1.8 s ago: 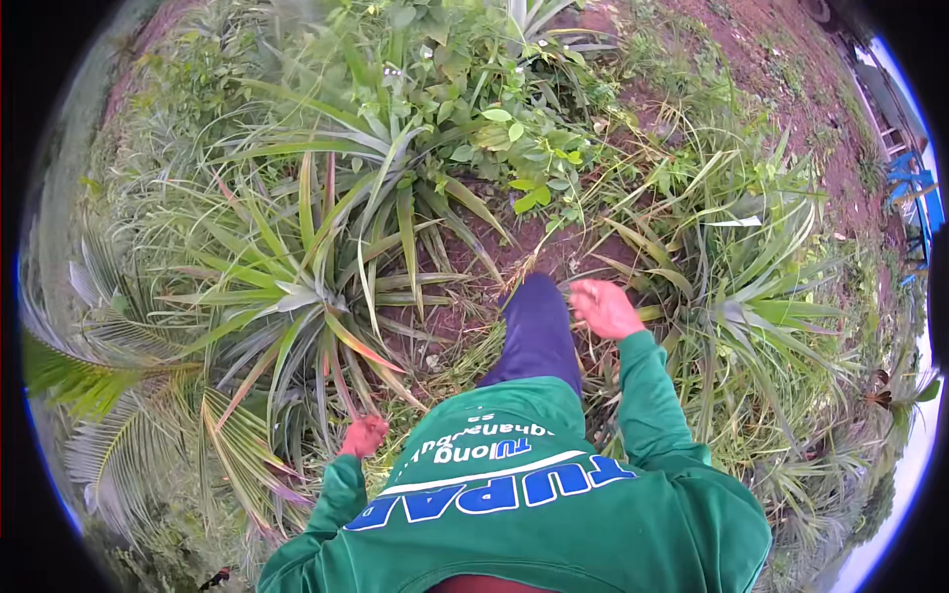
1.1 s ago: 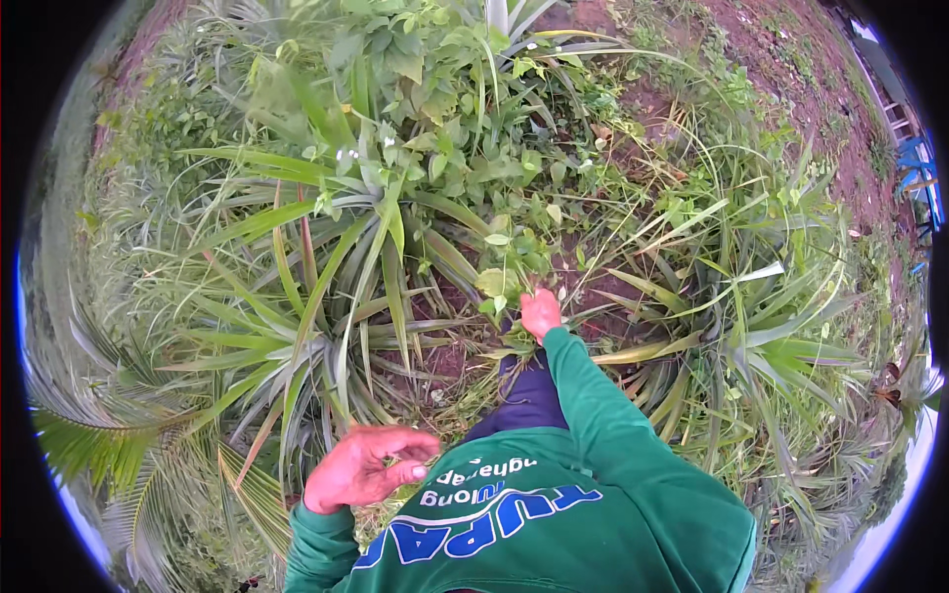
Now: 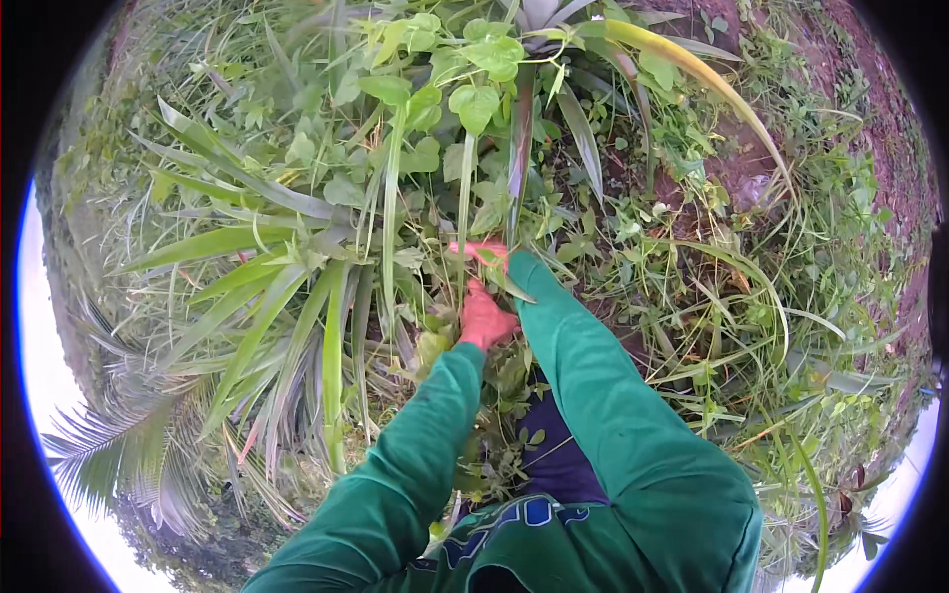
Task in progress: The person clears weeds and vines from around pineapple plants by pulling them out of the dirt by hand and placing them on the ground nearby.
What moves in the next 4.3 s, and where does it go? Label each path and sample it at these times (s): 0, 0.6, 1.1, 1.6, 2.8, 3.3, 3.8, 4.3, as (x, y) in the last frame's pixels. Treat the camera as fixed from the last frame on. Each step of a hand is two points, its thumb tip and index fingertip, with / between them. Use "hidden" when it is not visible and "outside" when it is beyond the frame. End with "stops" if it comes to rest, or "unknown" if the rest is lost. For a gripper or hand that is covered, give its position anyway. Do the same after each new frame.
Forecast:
bunch of leafy weeds: (482, 334) (520, 327) (496, 291) (501, 286) (478, 385) (372, 524) (350, 532) outside
left hand: (521, 313)/(471, 283) (563, 314)/(542, 310) (516, 306)/(517, 326) (524, 328)/(511, 339) (472, 439)/(469, 440) (379, 578)/(375, 571) outside (419, 580)/(409, 569)
right hand: (477, 235)/(474, 237) (547, 257)/(539, 256) (515, 181)/(518, 177) (499, 169)/(501, 168) (517, 273)/(522, 278) (382, 445)/(391, 436) (395, 579)/(381, 556) (348, 496)/(341, 478)

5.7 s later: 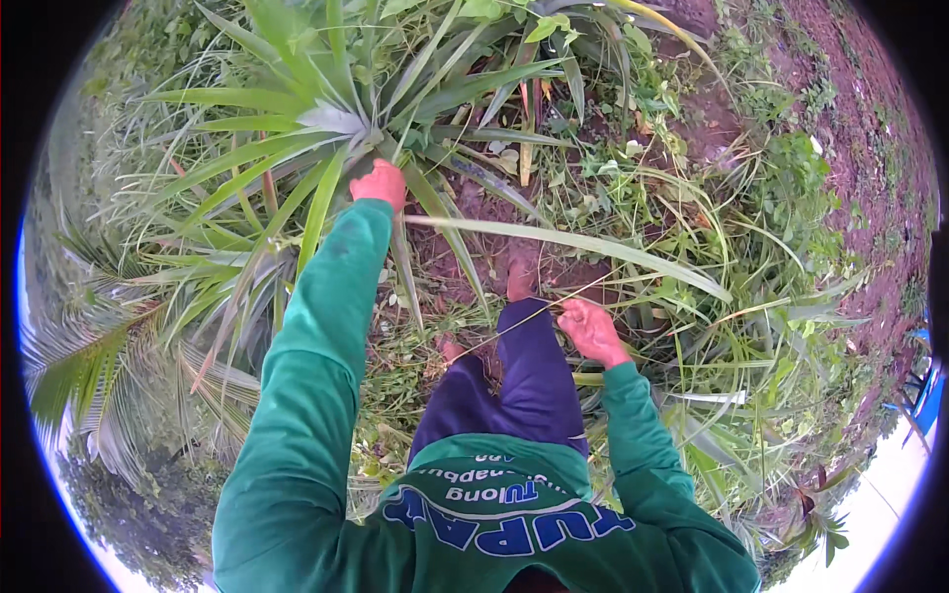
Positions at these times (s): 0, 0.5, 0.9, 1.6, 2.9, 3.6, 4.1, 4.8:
weed with small white flowers: (391, 154) (331, 402) (310, 467) hidden hidden hidden hidden hidden
long vine with broad leaves: (578, 294) (534, 299) (586, 295) (734, 226) (728, 123) (182, 465) (135, 532) (204, 434)
left hand: (396, 187)/(387, 175) (346, 464)/(341, 466) (314, 573)/(304, 570) (429, 399)/(429, 373) (461, 334)/(473, 330) outside/(170, 555) (173, 539)/(167, 487) (178, 508)/(172, 474)
right hand: (560, 318)/(566, 304) (525, 308)/(530, 298) (550, 309)/(555, 275) (755, 216)/(754, 219) (717, 210)/(699, 239) (189, 478)/(133, 494) outside/(152, 592) (484, 387)/(496, 368)

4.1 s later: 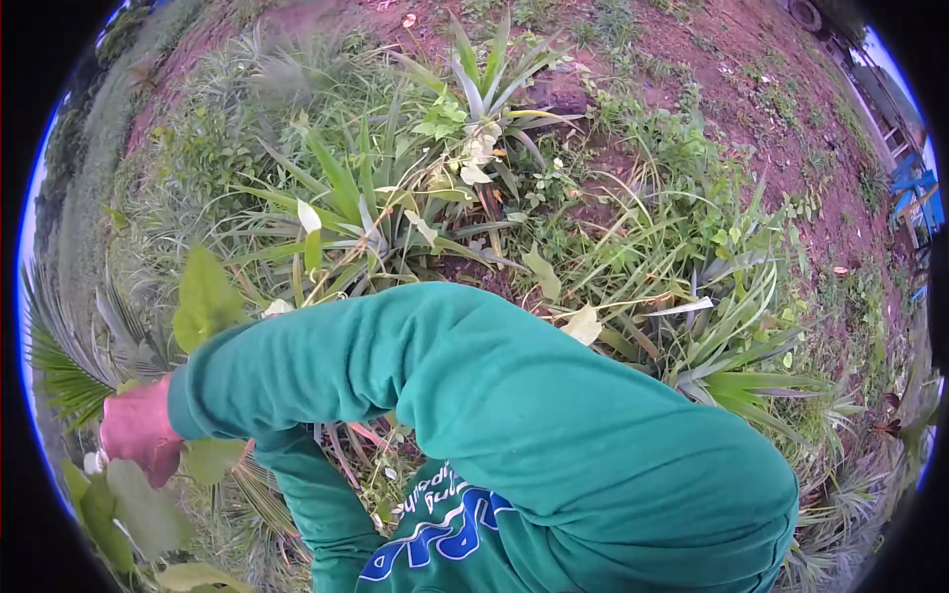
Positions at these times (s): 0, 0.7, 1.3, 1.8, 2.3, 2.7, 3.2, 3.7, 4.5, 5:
long vine with broad leaves: (163, 430) (270, 393) (232, 363) (235, 467) (275, 566) (322, 466) (384, 485) hidden hidden hidden
left hand: (224, 396)/(240, 369) (217, 460)/(219, 445) (211, 381)/(220, 363) (241, 560)/(246, 559) outside (331, 504)/(317, 504) (382, 548)/(362, 534) (434, 284)/(425, 275) (507, 162)/(505, 162) (518, 138)/(529, 126)
right hand: (149, 487)/(144, 463) (489, 308)/(494, 295) (133, 323)/(155, 336) (341, 382)/(288, 327) (265, 522)/(292, 530) (357, 439)/(355, 418) (621, 214)/(631, 186) (706, 288)/(726, 273) (682, 308)/(698, 309) (616, 264)/(645, 251)

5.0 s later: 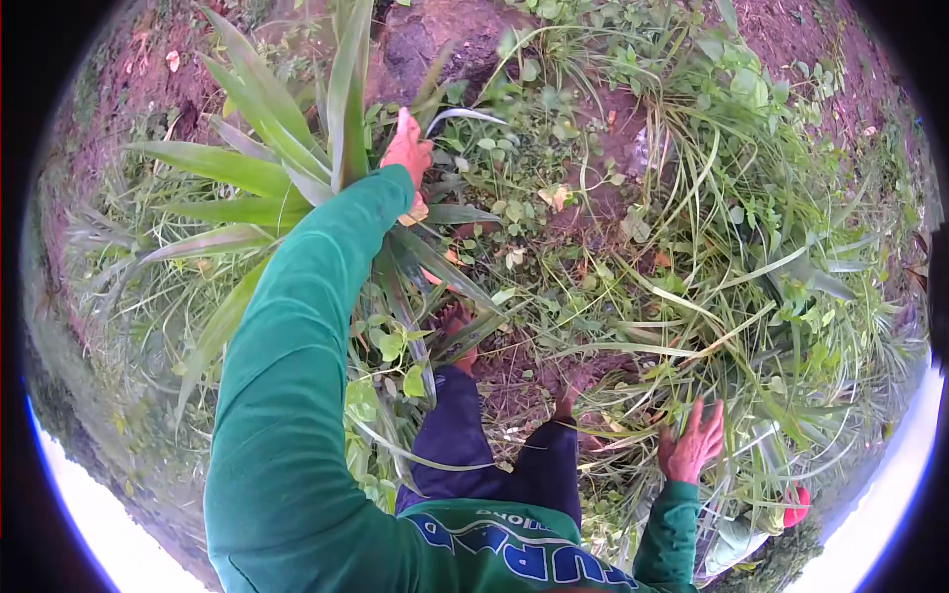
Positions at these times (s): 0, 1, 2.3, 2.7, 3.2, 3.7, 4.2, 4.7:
dead brown leaf: hidden hidden hidden (429, 212) (503, 235) hidden hidden hidden
left hand: (416, 205)/(418, 155) (307, 226)/(336, 161) (317, 218)/(349, 160) (312, 218)/(347, 164) (307, 218)/(339, 163) (309, 218)/(342, 164) (314, 214)/(346, 163) (307, 221)/(344, 163)
right hand: (666, 432)/(701, 401) (441, 210)/(456, 210) (468, 191)/(487, 160) (419, 204)/(438, 191) (514, 236)/(514, 225) (450, 189)/(431, 177) (425, 189)/(431, 186) (430, 175)/(435, 179)

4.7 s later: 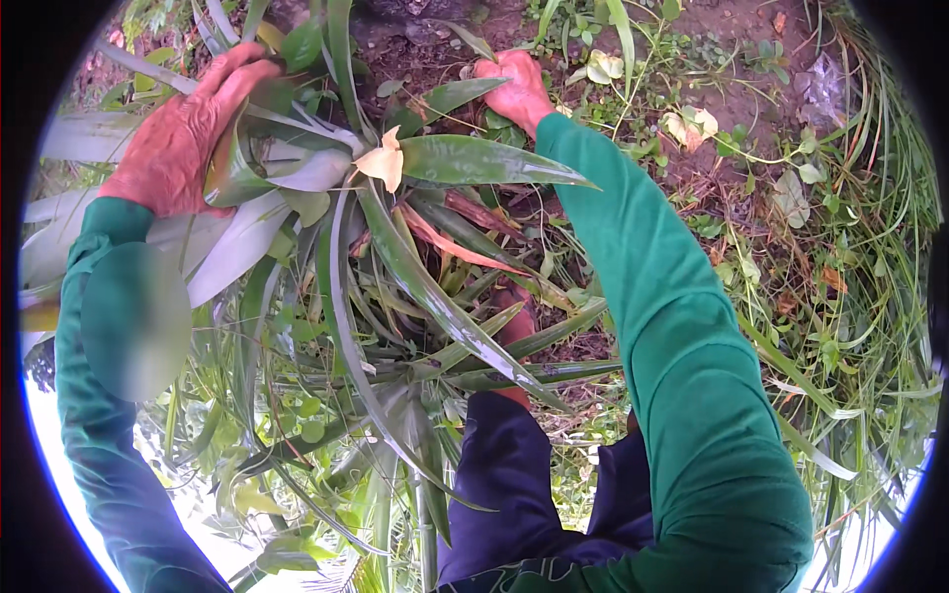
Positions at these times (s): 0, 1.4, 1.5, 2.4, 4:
handful of small weeds: hidden hidden hidden (623, 116) (575, 147)
left hand: (224, 203)/(272, 68) (226, 194)/(299, 51) (219, 185)/(298, 48) (527, 122)/(514, 100) (423, 45)/(419, 30)
right hand: (485, 68)/(494, 77) (509, 84)/(513, 72) (512, 95)/(517, 82) (561, 134)/(566, 132) (573, 176)/(571, 173)

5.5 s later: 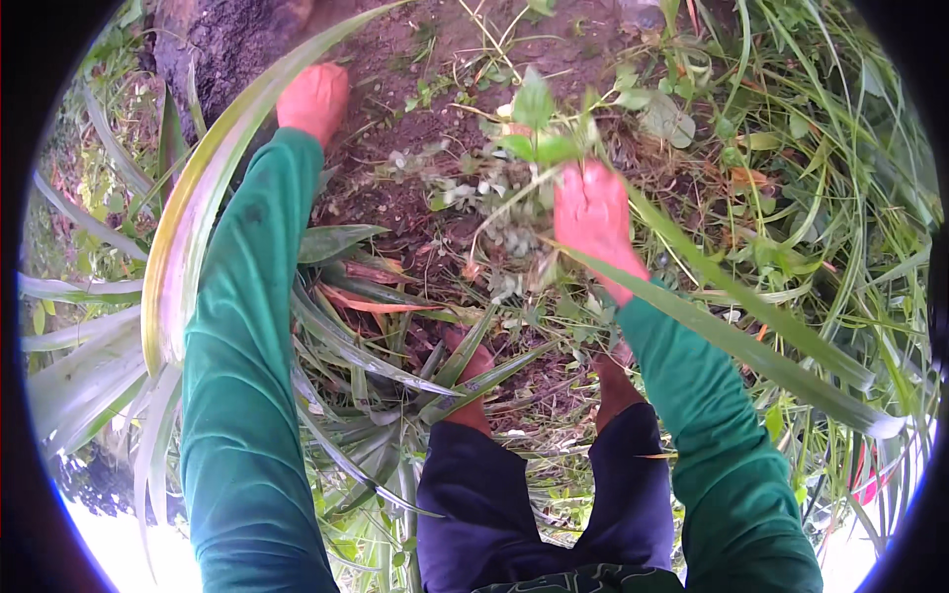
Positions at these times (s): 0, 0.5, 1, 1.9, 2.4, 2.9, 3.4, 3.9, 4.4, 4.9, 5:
handful of small weeds: (541, 148) (510, 231) hidden hidden hidden hidden hidden hidden hidden hidden hidden
bundle of weeds and vine stems: hidden hidden hidden hidden (539, 266) (539, 266) (566, 265) (533, 274) (519, 270) (530, 268) (543, 290)
left hand: (333, 83)/(325, 79) (434, 99)/(434, 76) (434, 39)/(426, 59) (311, 25)/(301, 41) (542, 420)/(528, 401) (461, 196)/(425, 152) (527, 299)/(524, 289) (528, 279)/(512, 287) (520, 260)/(490, 268) (548, 289)/(538, 292) (573, 318)/(562, 332)
right hand: (555, 174)/(559, 175) (519, 161)/(561, 98) (667, 230)/(654, 214) (697, 346)/(696, 323) (564, 205)/(620, 161) (621, 227)/(614, 226) (577, 250)/(591, 235) (545, 288)/(573, 246) (519, 330)/(532, 300) (525, 356)/(531, 360) (552, 394)/(556, 391)

